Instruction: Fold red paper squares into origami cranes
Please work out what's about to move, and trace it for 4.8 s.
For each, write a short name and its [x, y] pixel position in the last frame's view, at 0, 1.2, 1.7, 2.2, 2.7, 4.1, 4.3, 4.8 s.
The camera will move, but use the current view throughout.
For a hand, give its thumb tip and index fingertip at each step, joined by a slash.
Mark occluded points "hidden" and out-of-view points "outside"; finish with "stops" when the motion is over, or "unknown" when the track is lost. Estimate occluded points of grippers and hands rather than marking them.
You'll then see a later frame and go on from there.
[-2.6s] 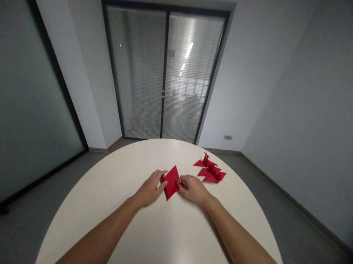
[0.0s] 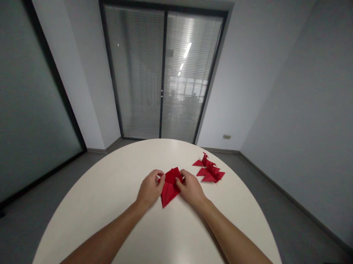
left hand: [163, 175]/[164, 176] [174, 193]/[177, 185] [172, 193]/[178, 191] [171, 193]/[177, 187] [168, 189]/[173, 189] [167, 190]/[173, 185] [168, 190]/[175, 185] [168, 191]/[175, 188]
right hand: [178, 179]/[178, 180] [180, 173]/[179, 172] [181, 171]/[182, 176] [184, 171]/[183, 170] [178, 176]/[179, 177] [178, 182]/[179, 180] [180, 176]/[182, 181] [186, 171]/[184, 173]

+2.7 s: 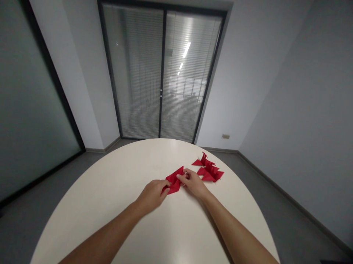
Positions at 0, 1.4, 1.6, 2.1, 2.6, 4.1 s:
left hand: [167, 189]/[172, 188] [166, 189]/[172, 184] [167, 190]/[174, 185] [167, 191]/[174, 187] [160, 191]/[172, 189] [168, 189]/[174, 183]
right hand: [177, 175]/[178, 176] [177, 182]/[178, 180] [180, 176]/[181, 180] [185, 171]/[183, 172] [186, 176]/[181, 171] [181, 181]/[177, 182]

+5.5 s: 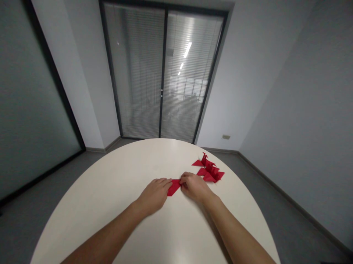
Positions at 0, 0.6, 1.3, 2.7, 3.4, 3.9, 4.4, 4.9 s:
left hand: [165, 192]/[175, 185] [165, 192]/[174, 185] [163, 193]/[175, 184] [162, 192]/[175, 184] [163, 191]/[170, 182] [163, 190]/[170, 184] [160, 187]/[163, 187] [158, 188]/[163, 189]
right hand: [185, 185]/[180, 186] [186, 182]/[178, 182] [186, 184]/[180, 185] [182, 187]/[183, 188] [171, 191]/[178, 177] [172, 185]/[170, 186] [173, 182]/[171, 183] [175, 181]/[171, 181]

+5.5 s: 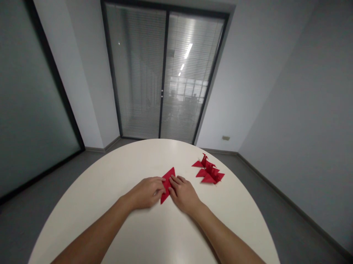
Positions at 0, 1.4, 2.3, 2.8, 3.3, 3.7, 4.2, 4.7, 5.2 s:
left hand: [163, 191]/[166, 198] [164, 190]/[166, 190] [159, 185]/[163, 186] [159, 185]/[165, 185] [160, 184]/[168, 173] [159, 184]/[162, 173] [163, 190]/[168, 180] [162, 188]/[165, 180] [161, 185]/[166, 181]
right hand: [170, 187]/[168, 180] [174, 191]/[170, 193] [177, 189]/[172, 190] [161, 202]/[163, 183] [162, 199]/[169, 179] [161, 202]/[169, 180] [170, 193]/[165, 187] [177, 189]/[169, 189] [178, 186]/[171, 182]

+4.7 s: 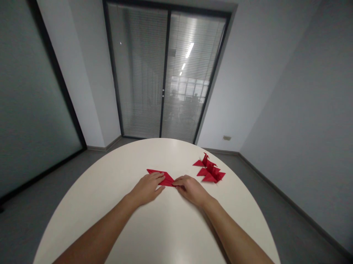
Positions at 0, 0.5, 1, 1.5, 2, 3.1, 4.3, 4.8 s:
left hand: [164, 186]/[167, 178] [163, 183]/[167, 179] [164, 183]/[167, 180] [160, 179]/[163, 178] [164, 180]/[162, 184] [169, 188]/[171, 181] [162, 182]/[168, 180] [166, 184]/[170, 181]
right hand: [178, 186]/[170, 186] [180, 184]/[172, 181] [177, 183]/[173, 181] [179, 178]/[174, 176] [175, 181]/[171, 178] [172, 187]/[168, 181] [183, 184]/[176, 185] [180, 185]/[175, 186]

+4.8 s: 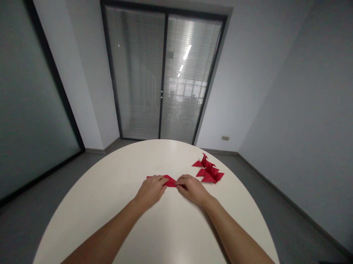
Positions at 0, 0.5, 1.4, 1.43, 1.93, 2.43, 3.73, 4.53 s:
right hand: [179, 186]/[175, 187] [182, 188]/[178, 188] [185, 187]/[177, 187] [185, 188]/[177, 188] [188, 190]/[185, 194] unknown

